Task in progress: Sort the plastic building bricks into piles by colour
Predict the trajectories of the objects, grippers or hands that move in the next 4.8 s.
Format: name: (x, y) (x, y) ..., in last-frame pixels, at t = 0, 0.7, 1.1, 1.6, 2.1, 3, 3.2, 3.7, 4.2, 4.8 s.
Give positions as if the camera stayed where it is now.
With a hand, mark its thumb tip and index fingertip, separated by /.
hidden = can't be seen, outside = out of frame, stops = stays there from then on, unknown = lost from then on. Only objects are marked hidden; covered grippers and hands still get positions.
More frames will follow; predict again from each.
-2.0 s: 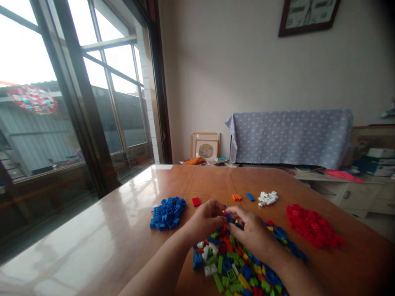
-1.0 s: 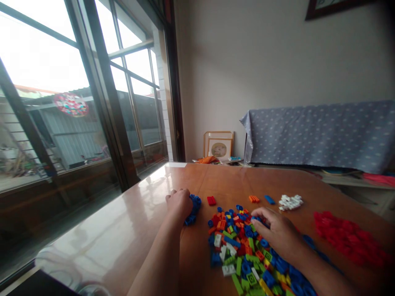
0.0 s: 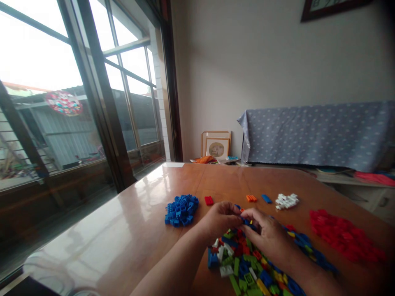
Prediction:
left hand: (244, 224)/(240, 215) (193, 195)/(195, 191) (186, 201)/(188, 198) (246, 221)/(243, 220) (240, 223)/(240, 216) (181, 192)/(183, 190) (180, 195)/(183, 195) (228, 206)/(227, 207) (233, 215)/(230, 213) (185, 197)/(185, 196)
right hand: (245, 225)/(242, 220) (248, 220)/(248, 219) (249, 220)/(249, 219) (242, 225)/(240, 224) (243, 227)/(241, 221) (249, 219)/(252, 228) (249, 219)/(253, 229) (243, 223)/(243, 216) (242, 229)/(240, 212) (249, 218)/(247, 214)

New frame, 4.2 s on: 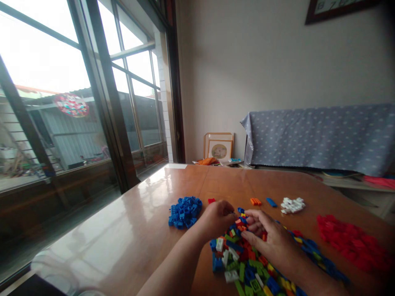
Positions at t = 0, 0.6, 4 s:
left hand: (238, 219)/(235, 216) (189, 199)/(189, 197) unknown
right hand: (247, 232)/(246, 215) (254, 222)/(252, 218) (284, 204)/(276, 207)

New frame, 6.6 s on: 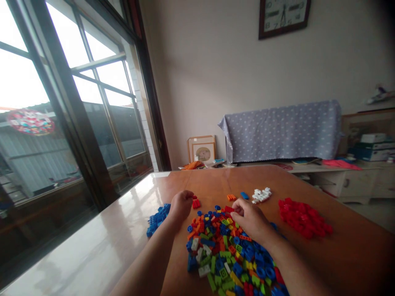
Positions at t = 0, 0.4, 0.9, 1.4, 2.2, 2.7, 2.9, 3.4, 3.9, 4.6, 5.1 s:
red building brick: (228, 210) (228, 210) (228, 210) (215, 198) (203, 203) (204, 201) stops
left hand: (190, 200)/(194, 197) (203, 203)/(203, 202) (214, 202)/(214, 200) (215, 198)/(210, 200) (203, 195)/(199, 197) unknown
right hand: (235, 213)/(234, 212) (235, 212)/(235, 211) (234, 213)/(233, 211) (231, 210)/(230, 205) (234, 207)/(232, 206) (234, 207)/(233, 206) (234, 207)/(233, 208) (234, 207)/(233, 210) stops

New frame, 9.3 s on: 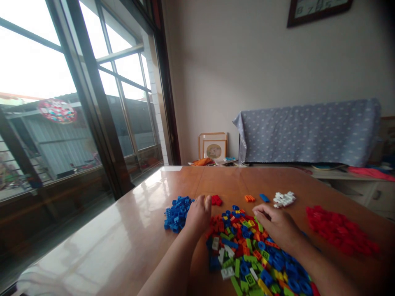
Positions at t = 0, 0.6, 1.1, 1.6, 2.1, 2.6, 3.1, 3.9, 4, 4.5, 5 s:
left hand: (211, 198)/(211, 202) (209, 196)/(213, 200) (215, 197)/(228, 205) (222, 200)/(232, 210) (227, 204)/(235, 212) (236, 210)/(241, 214) (237, 213)/(243, 216) (239, 228)/(240, 221) (239, 229)/(242, 224) (238, 232)/(242, 226) (235, 234)/(240, 226)
right hand: (257, 213)/(255, 217) (254, 215)/(252, 217) outside/(211, 254) (228, 266)/(225, 253) (253, 236)/(248, 233) (269, 224)/(264, 222) (262, 219)/(254, 214) (253, 219)/(252, 212) (253, 219)/(251, 214) (258, 225)/(252, 220) (260, 226)/(251, 220)

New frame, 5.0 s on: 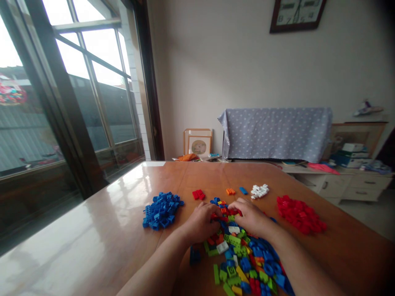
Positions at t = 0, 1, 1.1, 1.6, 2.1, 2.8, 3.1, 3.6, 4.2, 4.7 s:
left hand: (216, 226)/(221, 219) (223, 223)/(226, 216) (223, 223)/(226, 215) (213, 205)/(215, 203) (199, 194)/(199, 190) unknown
right hand: (239, 217)/(231, 212) (231, 206)/(229, 206) (231, 206)/(229, 206) (233, 203)/(231, 202) (235, 201)/(234, 200) (235, 201)/(234, 200) stops

